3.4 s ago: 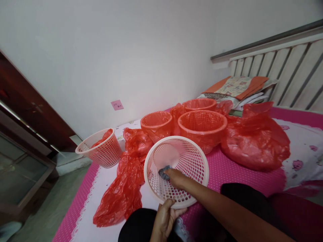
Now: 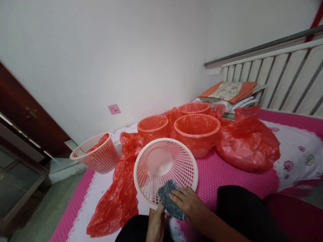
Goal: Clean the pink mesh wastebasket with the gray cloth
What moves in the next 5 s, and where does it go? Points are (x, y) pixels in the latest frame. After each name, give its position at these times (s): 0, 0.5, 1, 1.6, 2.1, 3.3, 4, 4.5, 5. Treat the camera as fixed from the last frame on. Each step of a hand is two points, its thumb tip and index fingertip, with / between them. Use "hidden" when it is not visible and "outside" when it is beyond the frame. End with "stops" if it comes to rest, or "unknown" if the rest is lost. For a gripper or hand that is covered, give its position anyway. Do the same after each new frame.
pink mesh wastebasket: (166, 173) (170, 175) (171, 175) (171, 174) (170, 175) (174, 178) stops
gray cloth: (171, 199) (172, 199) (176, 201) (172, 199) (182, 183) (164, 172) (164, 173) (164, 175) hidden
left hand: (166, 199)/(164, 189) (170, 199)/(173, 197) (173, 200)/(173, 194) (169, 198)/(170, 196) (172, 203)/(171, 196) (173, 205)/(166, 194) (173, 204)/(168, 194) stops
right hand: (178, 210)/(167, 197) (184, 216)/(170, 200) (180, 214)/(171, 194) (183, 220)/(168, 200) (185, 179)/(183, 177) (168, 186)/(160, 174) (161, 181)/(162, 176) (168, 183)/(165, 185) unknown

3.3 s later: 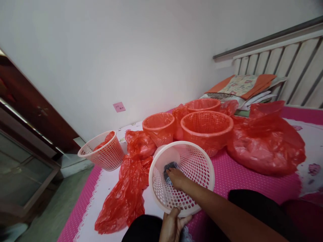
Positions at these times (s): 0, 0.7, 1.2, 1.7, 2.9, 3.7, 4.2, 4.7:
gray cloth: (170, 171) (169, 172) (170, 174) hidden (183, 206) (186, 211) (189, 213) (185, 214)
left hand: (181, 206)/(173, 194) (181, 206)/(175, 194) (181, 207)/(175, 193) (181, 205)/(177, 192) (175, 197)/(180, 195) (176, 198)/(180, 197) (175, 196)/(179, 195) (179, 199)/(181, 194)
right hand: (175, 186)/(166, 173) (167, 180)/(168, 175) (175, 183)/(171, 185) unknown

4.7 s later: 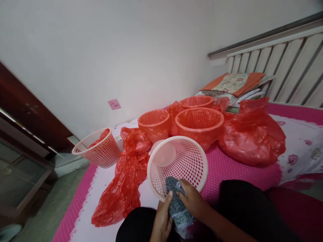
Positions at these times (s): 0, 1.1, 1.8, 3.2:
gray cloth: (178, 204) (181, 194) (178, 190) (178, 193)
left hand: (172, 191)/(175, 187) (167, 186)/(172, 183) (166, 187)/(172, 185) (167, 190)/(171, 192)
right hand: (178, 191)/(173, 183) (183, 190)/(173, 175) (184, 181)/(178, 165) (172, 213)/(164, 199)

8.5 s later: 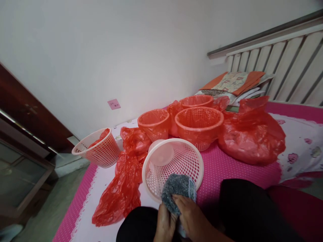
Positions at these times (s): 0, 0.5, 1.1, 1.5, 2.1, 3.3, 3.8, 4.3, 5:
pink mesh wastebasket: (173, 171) (174, 170) (179, 169) (174, 171) (176, 169) (165, 162) (168, 160) (173, 164) (173, 165)
gray cloth: (178, 192) (180, 192) (179, 198) (180, 197) (185, 199) (180, 184) (180, 162) (166, 152) (162, 165)
left hand: (177, 207)/(171, 196) (167, 186)/(175, 186) (175, 192)/(176, 190) (173, 191)/(174, 190) (165, 187)/(175, 185) (166, 180)/(168, 179) (162, 181)/(162, 175) (165, 184)/(163, 177) (166, 185)/(165, 179)
right hand: (180, 213)/(168, 200) (185, 187)/(178, 177) (184, 193)/(181, 183) (191, 198)/(193, 197) (190, 204)/(185, 198) (183, 193)/(179, 179) (182, 160)/(179, 156) (172, 154)/(163, 148) (168, 171)/(160, 158)

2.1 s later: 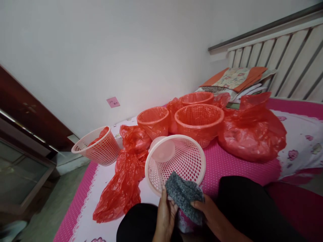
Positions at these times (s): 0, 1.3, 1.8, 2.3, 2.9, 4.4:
pink mesh wastebasket: (175, 167) (164, 160) (167, 158) (172, 162) stops
gray cloth: (184, 196) (179, 182) (179, 160) (166, 150) (162, 163) hidden
left hand: (165, 184)/(174, 183) (165, 178)/(167, 177) (161, 179)/(161, 173) (164, 181)/(163, 175) (165, 183)/(164, 176) (165, 184)/(165, 177)
right hand: (189, 201)/(184, 195) (182, 190)/(178, 176) (181, 158)/(178, 154) (171, 152)/(162, 146) (167, 169)/(159, 156) unknown

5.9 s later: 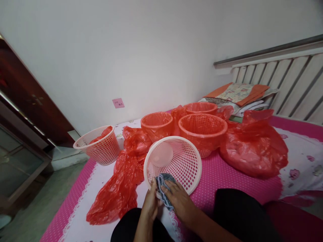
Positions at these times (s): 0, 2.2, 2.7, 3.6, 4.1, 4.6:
gray cloth: (165, 188) hidden (161, 165) (161, 168) (161, 176) (163, 188)
left hand: (156, 176)/(164, 179) (165, 191)/(165, 185) (165, 192)/(165, 187) (160, 182)/(164, 183) (157, 178)/(166, 182) (155, 177)/(166, 181)

